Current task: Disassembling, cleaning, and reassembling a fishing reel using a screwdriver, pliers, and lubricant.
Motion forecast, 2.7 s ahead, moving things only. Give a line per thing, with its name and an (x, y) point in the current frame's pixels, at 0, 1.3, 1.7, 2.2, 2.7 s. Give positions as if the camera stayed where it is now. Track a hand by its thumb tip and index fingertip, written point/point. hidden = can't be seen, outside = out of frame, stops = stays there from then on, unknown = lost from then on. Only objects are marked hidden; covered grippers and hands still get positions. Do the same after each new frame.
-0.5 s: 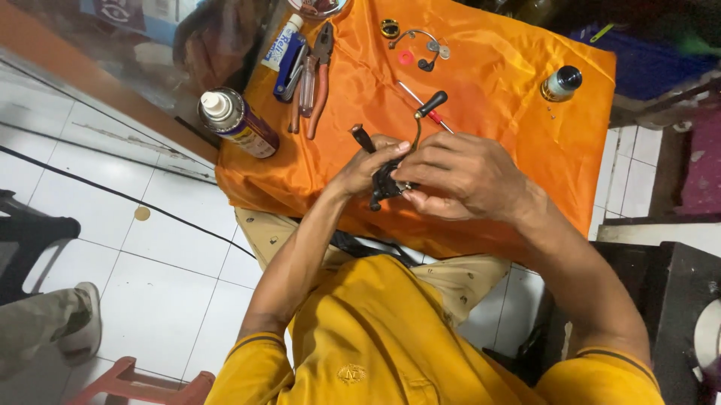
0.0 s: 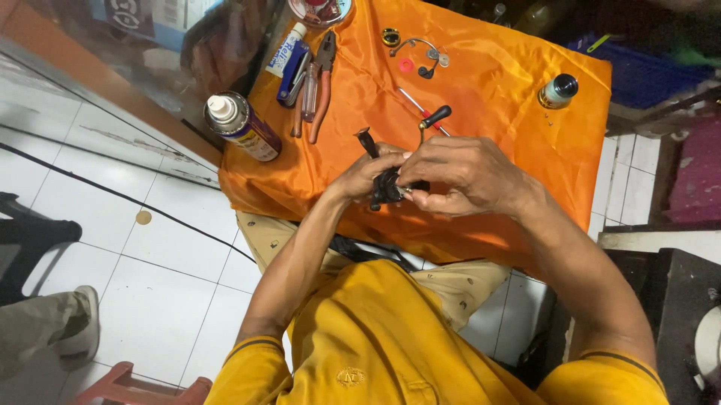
black fishing reel: (388, 185) (387, 184) (381, 185) (371, 183) (346, 177)
left hand: (407, 155)/(401, 175) (410, 157)/(406, 177) (400, 155)/(394, 173) (386, 152)/(381, 171) (360, 146)/(359, 167)
right hand: (410, 192)/(403, 188) (412, 190)/(402, 187) (408, 188)/(397, 188) (392, 185)/(382, 184) (364, 175)/(355, 174)

